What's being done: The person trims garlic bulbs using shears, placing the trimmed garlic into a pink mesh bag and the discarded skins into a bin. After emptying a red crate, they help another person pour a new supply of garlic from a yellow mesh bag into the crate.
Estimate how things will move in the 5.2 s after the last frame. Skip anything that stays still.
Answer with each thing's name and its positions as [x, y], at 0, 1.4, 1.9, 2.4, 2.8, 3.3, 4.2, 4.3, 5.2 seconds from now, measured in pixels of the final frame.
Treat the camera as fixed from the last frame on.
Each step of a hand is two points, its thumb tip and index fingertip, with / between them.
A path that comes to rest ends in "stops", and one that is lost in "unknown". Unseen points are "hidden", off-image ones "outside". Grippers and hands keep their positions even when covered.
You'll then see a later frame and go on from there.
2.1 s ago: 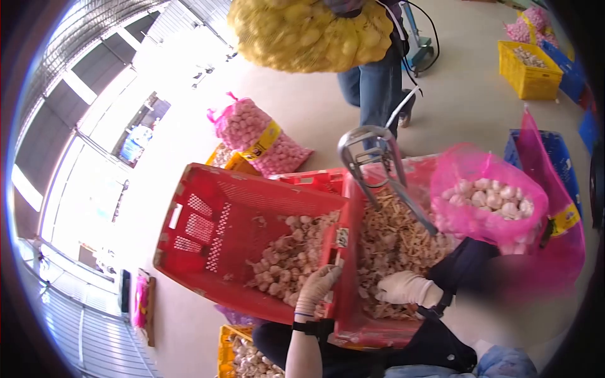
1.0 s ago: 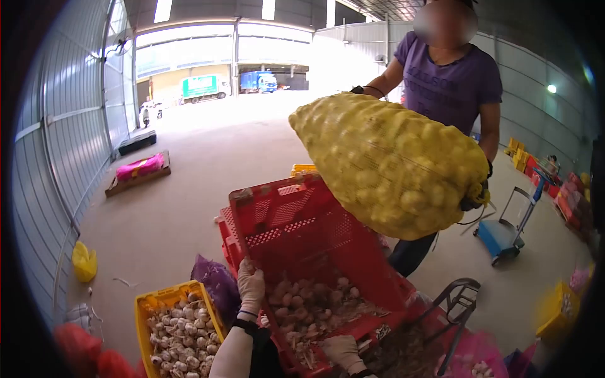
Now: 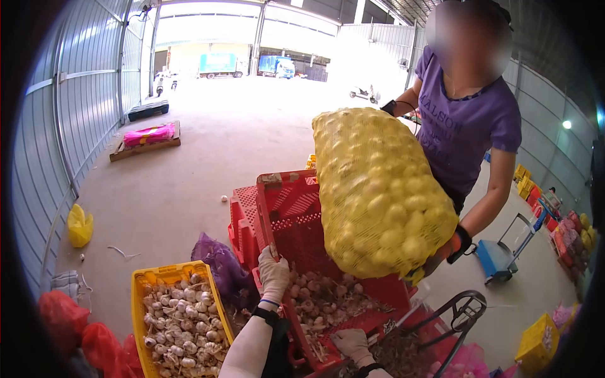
red plastic crate: [326, 279] [336, 289] [336, 289] [336, 276] [299, 254] [295, 269] [275, 250] [274, 250] [312, 276]
yellow mesh garlic bag: [380, 194] [398, 223] [401, 237] [386, 221] [365, 219] [339, 217] [363, 219] [368, 215] [345, 226]
left hand: [279, 257]/[272, 249] [349, 322]/[341, 318] [343, 281]/[329, 277] [339, 262]/[329, 252] [284, 248]/[264, 229] [277, 250]/[266, 234] [280, 257]/[272, 247] [279, 255]/[272, 246] [284, 255]/[278, 249]
right hand: [332, 337]/[336, 339] [365, 316]/[361, 313] [358, 327]/[358, 325] [414, 290]/[408, 288] [406, 283]/[400, 277] [350, 274]/[351, 269] [368, 291]/[368, 286] [367, 294]/[368, 288] [348, 318]/[355, 312]

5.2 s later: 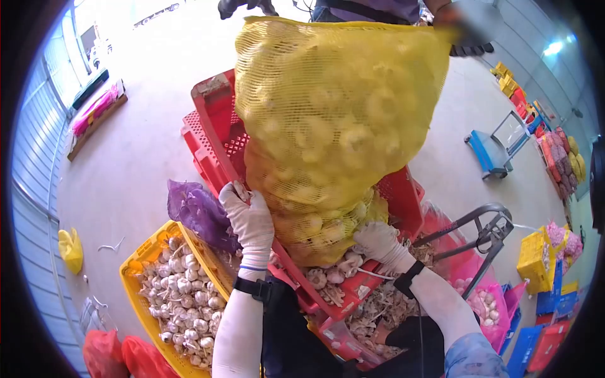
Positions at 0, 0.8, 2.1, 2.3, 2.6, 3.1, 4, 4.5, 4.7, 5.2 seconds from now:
red plastic crate: [298, 213] [304, 216] [302, 220] [305, 216] [300, 219] [295, 215] [297, 213] [301, 219] [310, 221] [307, 218]
yellow mesh garlic bag: [331, 128] [342, 130] [407, 120] [417, 125] stops
right hand: [356, 247]/[364, 237] [362, 217]/[359, 210] [347, 219]/[363, 212] [324, 256]/[339, 241] [337, 283]/[335, 274] [385, 221]/[389, 213] [350, 278]/[348, 267] [418, 266]/[413, 261] [427, 280]/[423, 278] [374, 293]/[373, 293]

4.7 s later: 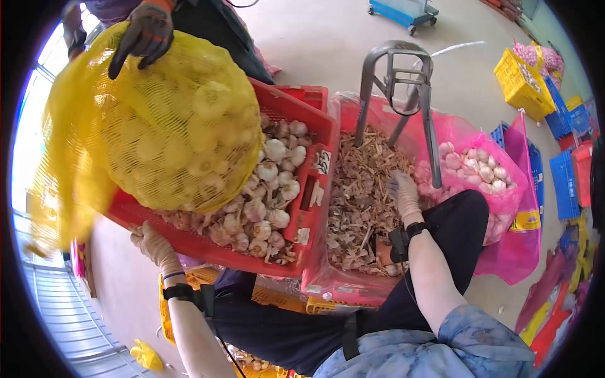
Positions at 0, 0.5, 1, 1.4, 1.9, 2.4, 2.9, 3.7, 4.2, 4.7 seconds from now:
red plastic crate: [232, 198] [232, 197] [210, 175] [223, 175] [215, 174] stops
handful of garlic bulbs: hidden hidden [352, 180] [355, 201] [326, 232] [364, 224] hidden hidden [386, 201] [127, 191]
left hand: [144, 222]/[138, 226] [149, 226]/[140, 224] [143, 222]/[136, 223] [152, 225]/[145, 228] [277, 267]/[241, 263] [309, 239]/[308, 236] [251, 229]/[248, 226] [285, 219]/[278, 212] [281, 221]/[278, 215] [257, 259]/[263, 254]
right hand: [391, 174]/[387, 174] [353, 216]/[354, 215] [342, 187]/[338, 181] [346, 211]/[337, 205] [337, 240]/[332, 239] [369, 186]/[360, 187] [343, 225]/[344, 225] [346, 198]/[347, 193] [379, 202]/[380, 197] [192, 174]/[182, 164]

